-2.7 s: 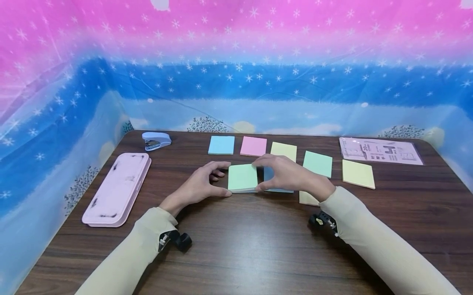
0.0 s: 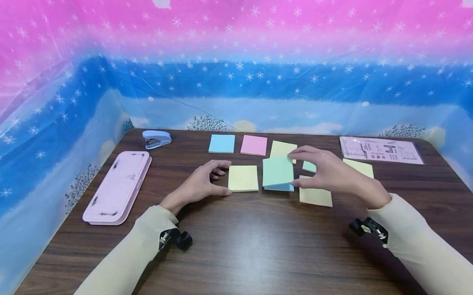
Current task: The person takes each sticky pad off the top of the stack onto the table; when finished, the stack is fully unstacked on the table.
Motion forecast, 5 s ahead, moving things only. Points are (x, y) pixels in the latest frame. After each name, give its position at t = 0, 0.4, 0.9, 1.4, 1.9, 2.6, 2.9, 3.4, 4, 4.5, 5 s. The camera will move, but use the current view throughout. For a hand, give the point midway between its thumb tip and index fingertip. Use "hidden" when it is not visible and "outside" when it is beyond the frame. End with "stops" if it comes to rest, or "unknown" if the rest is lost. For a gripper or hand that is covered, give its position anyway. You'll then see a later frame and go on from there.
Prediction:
green sticky pad: (278, 171) (302, 173) (327, 175) (348, 177) (362, 185) (362, 200) stops
right hand: (283, 169) (307, 172) (333, 175) (353, 178) (366, 185) (363, 200) (364, 201) (333, 181) (263, 166) (245, 174) unknown

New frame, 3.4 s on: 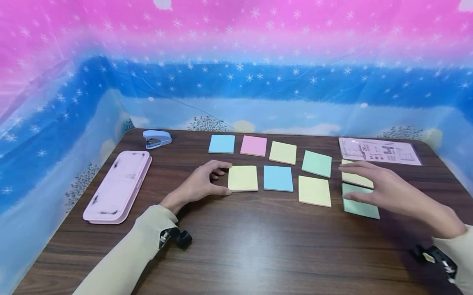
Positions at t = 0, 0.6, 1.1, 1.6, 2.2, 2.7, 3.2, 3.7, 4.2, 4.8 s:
yellow sticky pad: (242, 178) (242, 178) (242, 178) (242, 177) (242, 177) (243, 174) (254, 167) (288, 162) (332, 166) (379, 180)
right hand: (332, 181) (263, 166) (245, 174) unknown

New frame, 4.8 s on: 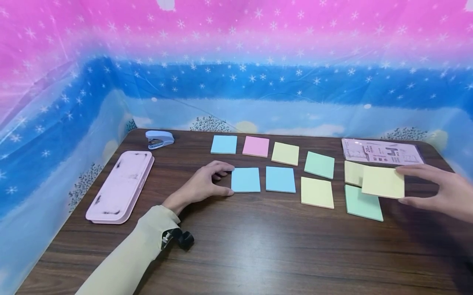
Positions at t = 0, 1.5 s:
yellow sticky pad: (383, 182) (405, 203)
right hand: (386, 184) (404, 201)

